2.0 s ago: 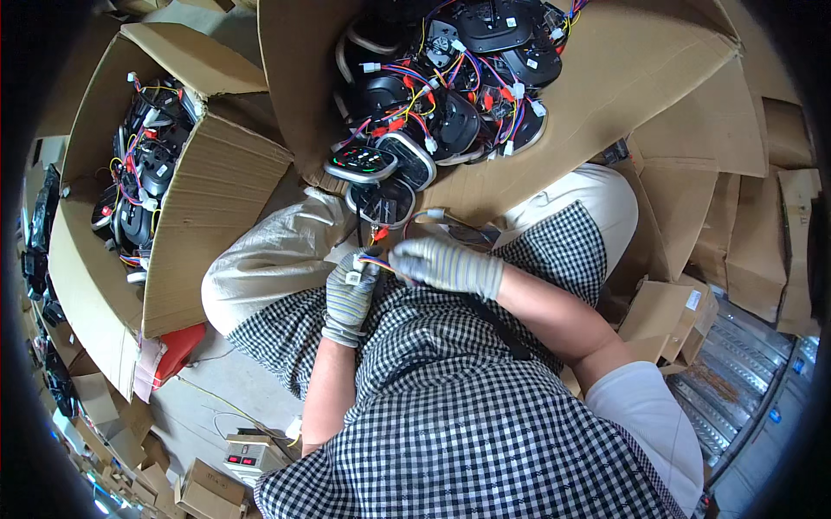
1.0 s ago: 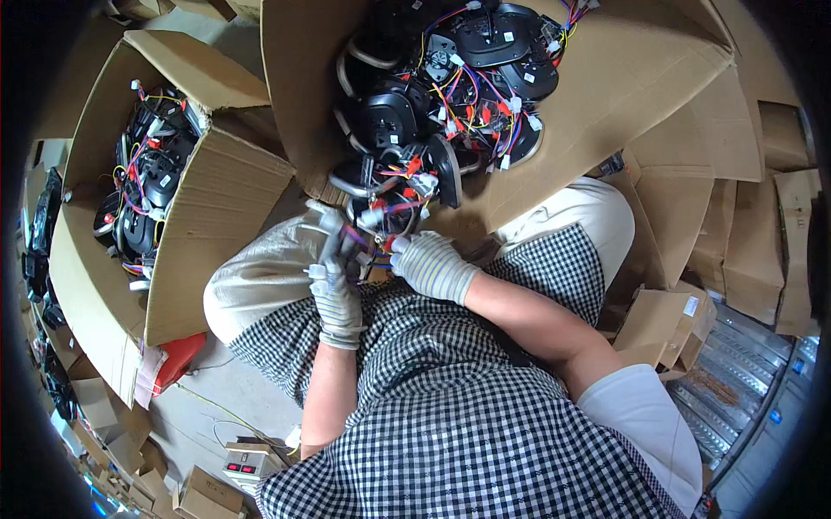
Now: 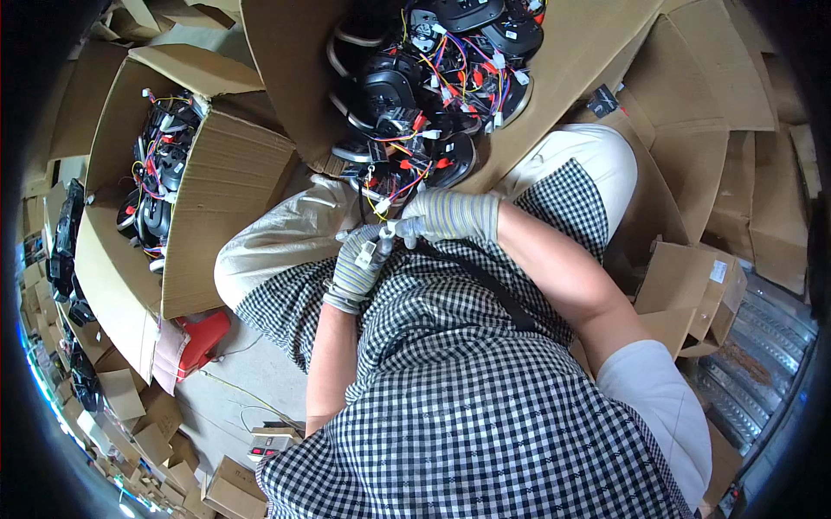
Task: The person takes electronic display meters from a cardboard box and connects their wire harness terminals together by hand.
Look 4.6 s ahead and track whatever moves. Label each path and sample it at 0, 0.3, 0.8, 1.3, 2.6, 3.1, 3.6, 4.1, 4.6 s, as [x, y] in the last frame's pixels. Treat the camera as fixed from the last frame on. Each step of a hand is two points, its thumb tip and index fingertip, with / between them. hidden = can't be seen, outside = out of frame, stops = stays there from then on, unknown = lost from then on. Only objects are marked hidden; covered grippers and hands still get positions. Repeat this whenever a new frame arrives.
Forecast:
test cable with white connector: [391, 230] [409, 251] [385, 232] [403, 244] hidden [382, 203] [393, 233] [431, 262] [419, 239]
left hand: [392, 239]/[387, 231] [401, 257]/[398, 251] [383, 242]/[389, 238] [406, 249]/[400, 245] [349, 229]/[342, 210] [370, 221]/[372, 214] [383, 236]/[384, 236] [419, 263]/[422, 256] [408, 244]/[405, 242]
right hand: [395, 229]/[412, 242] [425, 251]/[434, 243] [400, 223]/[402, 223] [406, 158]/[401, 144] [389, 236]/[392, 231] [384, 206]/[390, 218] [405, 242]/[412, 247] [376, 159]/[414, 121] [440, 179]/[445, 157]

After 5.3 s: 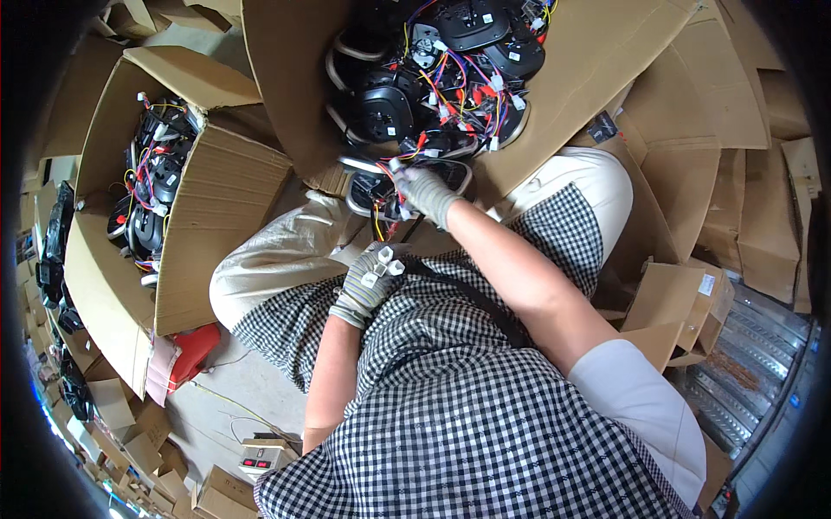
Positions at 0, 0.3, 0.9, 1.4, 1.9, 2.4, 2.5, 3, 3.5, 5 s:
bunch of black display meters with wires: [396, 186] [396, 184] [391, 183] [391, 183] [391, 191] [388, 188] [387, 190] [375, 191] [387, 178] [392, 200]
test cable with white connector: [396, 166] [368, 189] [420, 231] [401, 264] [399, 261] [400, 256] [415, 171] [412, 95] hidden hidden
silver-rimmed black display meter: [366, 166] [345, 137] [346, 160] [349, 159] [349, 168] [349, 167] [348, 168] [346, 165] [349, 151] hidden
silver-rimmed black display meter: hidden hidden [439, 147] [439, 147] [439, 147] [439, 147] [439, 147] [424, 145] [408, 144] [365, 169]
left hand: [396, 258]/[405, 249] [369, 249]/[370, 234] [387, 257]/[391, 243] [383, 259]/[381, 261] [383, 264]/[386, 255] [382, 264]/[385, 256] [384, 271]/[387, 259] [385, 266]/[386, 263] [363, 243]/[362, 234] [412, 238]/[412, 232]
right hand: [389, 184]/[388, 186] [369, 209]/[368, 214] [423, 233]/[417, 246] [417, 273]/[423, 271] [409, 264]/[414, 269] [414, 243]/[416, 249] [416, 185]/[415, 196] [416, 99]/[403, 108] [392, 261]/[399, 261] [401, 148]/[383, 123]

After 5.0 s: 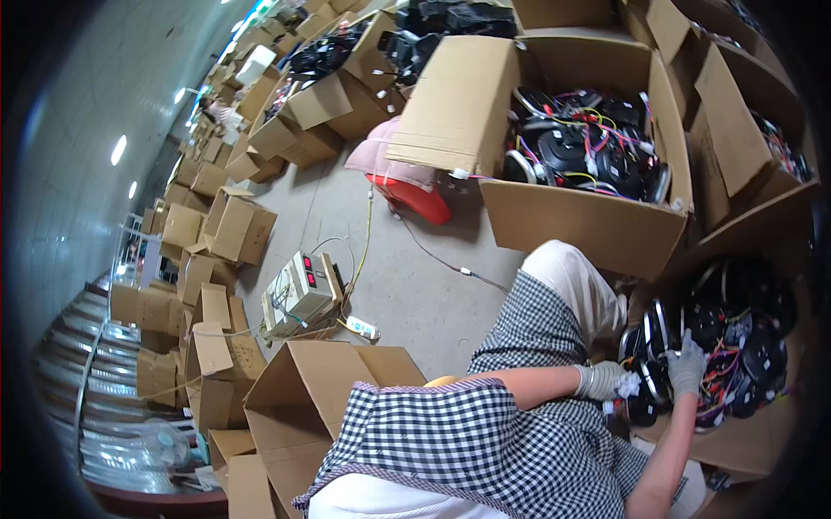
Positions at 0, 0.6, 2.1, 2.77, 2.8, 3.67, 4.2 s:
bunch of black display meters with wires: [645, 363] [651, 355] [657, 352] [661, 349] [660, 349] [654, 352] [653, 353]
test cable with white connector: hidden [605, 385] hidden [638, 371] [645, 372] [616, 378] [615, 384]
silver-rimmed black display meter: hidden [660, 314] [674, 315] [677, 317] [676, 316] [669, 315] [667, 315]
silver-rimmed black display meter: [658, 331] [673, 374] [678, 376] hidden hidden [679, 375] [678, 374]
silver-rimmed black display meter: hidden hidden [669, 350] [673, 357] [671, 357] [658, 362] [656, 362]
left hand: [622, 390]/[626, 388] [604, 358]/[605, 356] [614, 325]/[609, 316] [629, 339]/[627, 329] [628, 341]/[626, 329] [607, 370]/[619, 357] [604, 372]/[615, 361]
right hand: [676, 348]/[690, 327] [605, 403]/[604, 403] [617, 375]/[616, 376] [624, 385]/[620, 384] [636, 383]/[628, 381] [619, 392]/[616, 396] [616, 395]/[613, 398]

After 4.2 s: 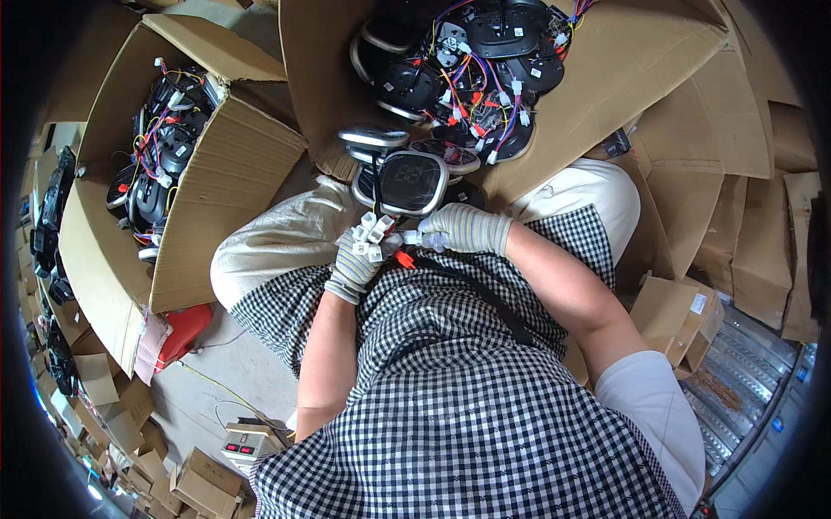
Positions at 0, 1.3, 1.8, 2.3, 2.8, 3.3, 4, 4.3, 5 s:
bunch of black display meters with wires: [405, 173] [119, 171] [147, 156] [155, 158] stops
test cable with white connector: [412, 237] [446, 248] [489, 95] [485, 108] hidden hidden [398, 239] [402, 253] [400, 251]
silver-rimmed black display meter: [374, 136] [105, 93] hidden hidden hidden hidden hidden hidden hidden
silver-rimmed black display meter: [410, 182] [128, 169] [165, 142] [176, 132] stops
silver-rimmed black display meter: hidden [475, 137] [475, 137] [467, 137] [436, 209] [417, 176] [413, 191] stops
right hand: [425, 242]/[427, 245] [449, 257]/[455, 263] [475, 106]/[475, 112] [465, 123]/[468, 124] [372, 235]/[362, 218] [405, 227]/[408, 231] [414, 241]/[417, 241] [413, 259]/[417, 261] [410, 255]/[416, 260]

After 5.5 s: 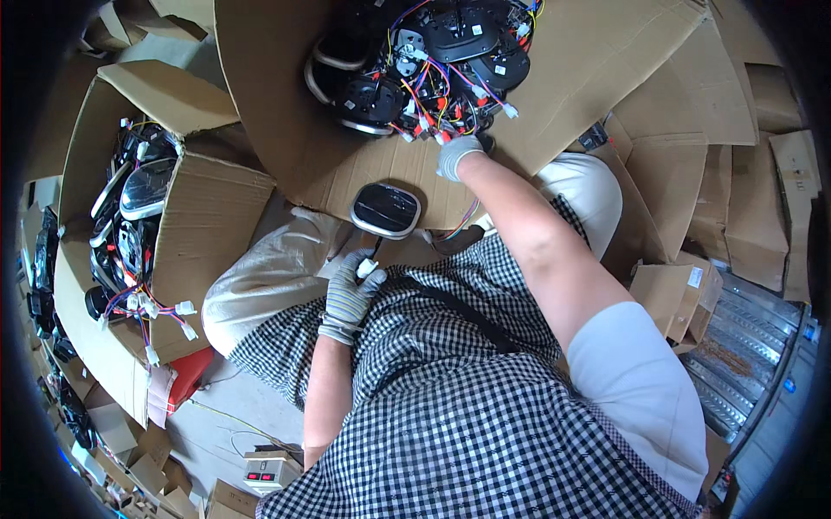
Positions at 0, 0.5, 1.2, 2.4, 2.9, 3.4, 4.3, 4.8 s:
test cable with white connector: [386, 247] [390, 218] [402, 234] [382, 264] [385, 265] [396, 275] [383, 270] [379, 268]
silver-rimmed black display meter: [386, 209] [382, 198] [366, 210] [363, 202] [361, 206] [365, 203] stops
silver-rimmed black display meter: hidden hidden [418, 195] [411, 187] [410, 187] [370, 185] [377, 184] [377, 182]
small round black display meter: [478, 145] [450, 172] [442, 177] stops
left hand: [388, 274]/[370, 250] [355, 255]/[360, 241] [366, 266]/[370, 246] [369, 273]/[370, 253] [382, 276]/[382, 263] [400, 286]/[396, 271] [383, 280]/[378, 264] [379, 280]/[374, 264]
right hand: [442, 168]/[450, 164] [396, 228]/[399, 226] [405, 246]/[399, 259] [392, 253]/[398, 281] [410, 198]/[413, 197] [374, 237]/[372, 229] [391, 270]/[400, 279] [386, 270]/[397, 276]

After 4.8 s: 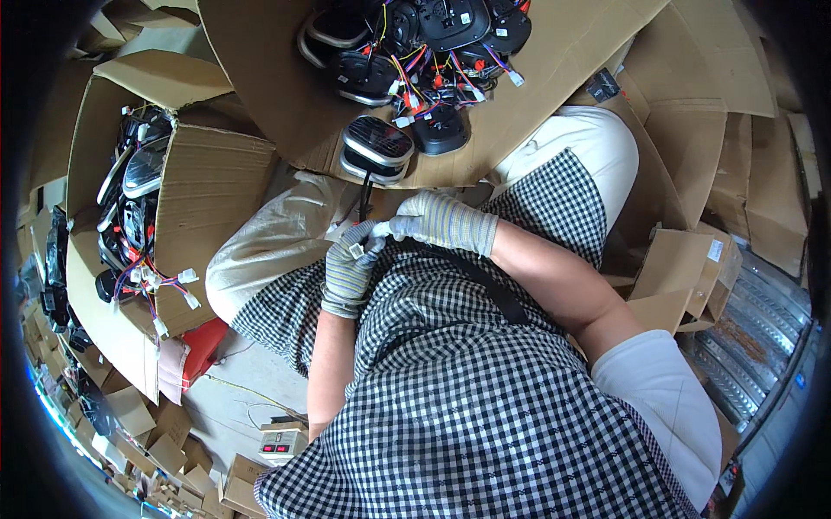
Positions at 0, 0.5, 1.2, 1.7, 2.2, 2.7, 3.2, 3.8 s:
test cable with white connector: [382, 228] [385, 233] [383, 239] [380, 236] [380, 236] [380, 233] [411, 140] [385, 253]
right hand: [389, 230]/[401, 237] [387, 234]/[402, 243] [390, 232]/[400, 246] [381, 235]/[392, 246] [381, 236]/[394, 248] [383, 234]/[397, 250] [417, 144]/[418, 143] [392, 260]/[393, 264]

